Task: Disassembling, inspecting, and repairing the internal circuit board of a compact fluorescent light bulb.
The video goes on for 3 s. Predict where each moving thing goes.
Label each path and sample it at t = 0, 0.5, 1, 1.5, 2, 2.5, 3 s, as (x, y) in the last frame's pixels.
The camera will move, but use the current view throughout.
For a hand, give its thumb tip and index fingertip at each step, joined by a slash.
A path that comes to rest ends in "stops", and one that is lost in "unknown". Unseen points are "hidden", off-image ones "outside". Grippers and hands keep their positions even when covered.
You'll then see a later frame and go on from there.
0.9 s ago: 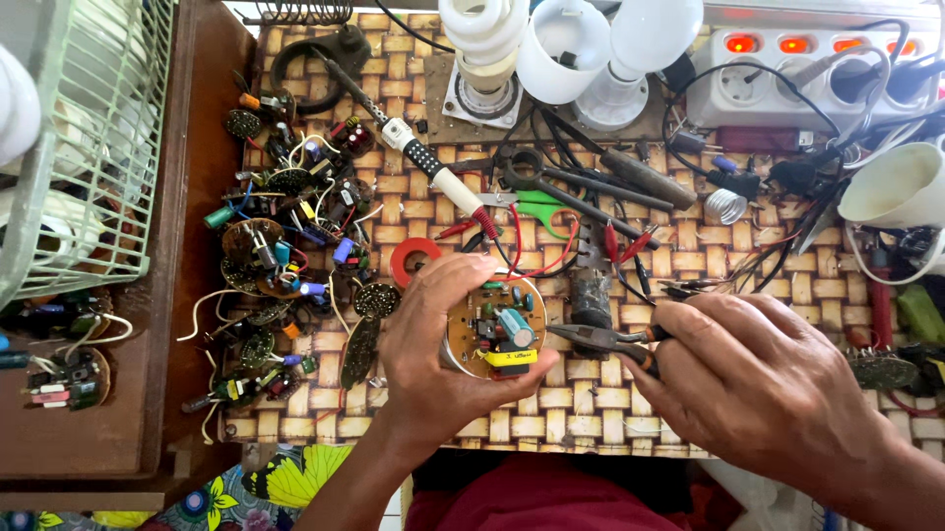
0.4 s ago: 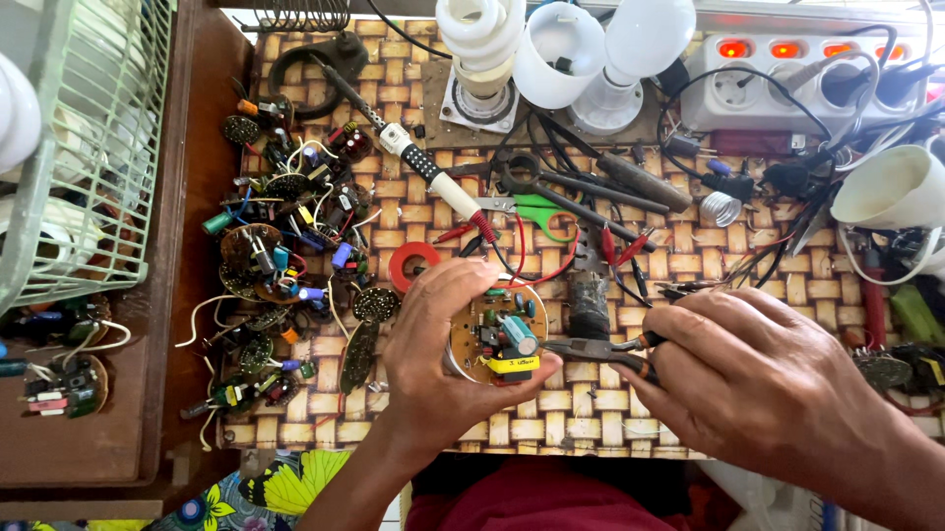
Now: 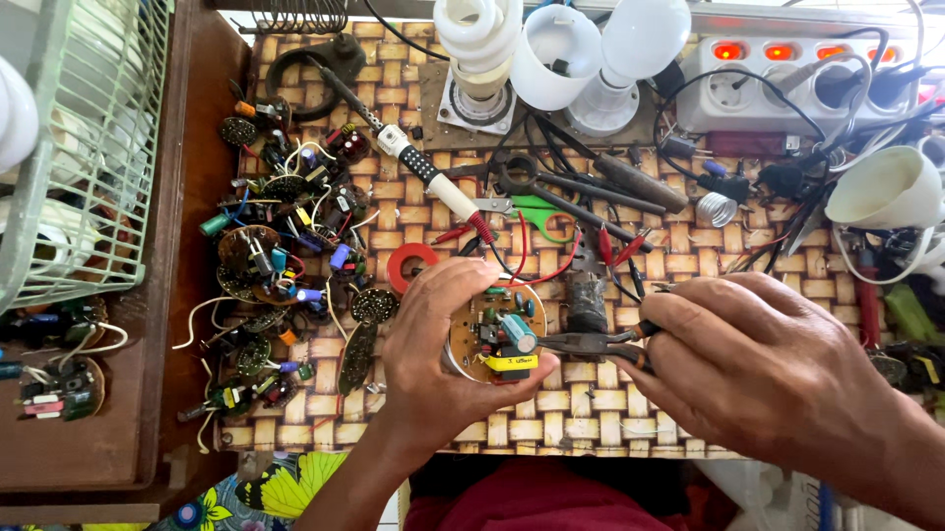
left hand: (554, 351)/(489, 278) (556, 356)/(494, 280) (551, 373)/(495, 287) stops

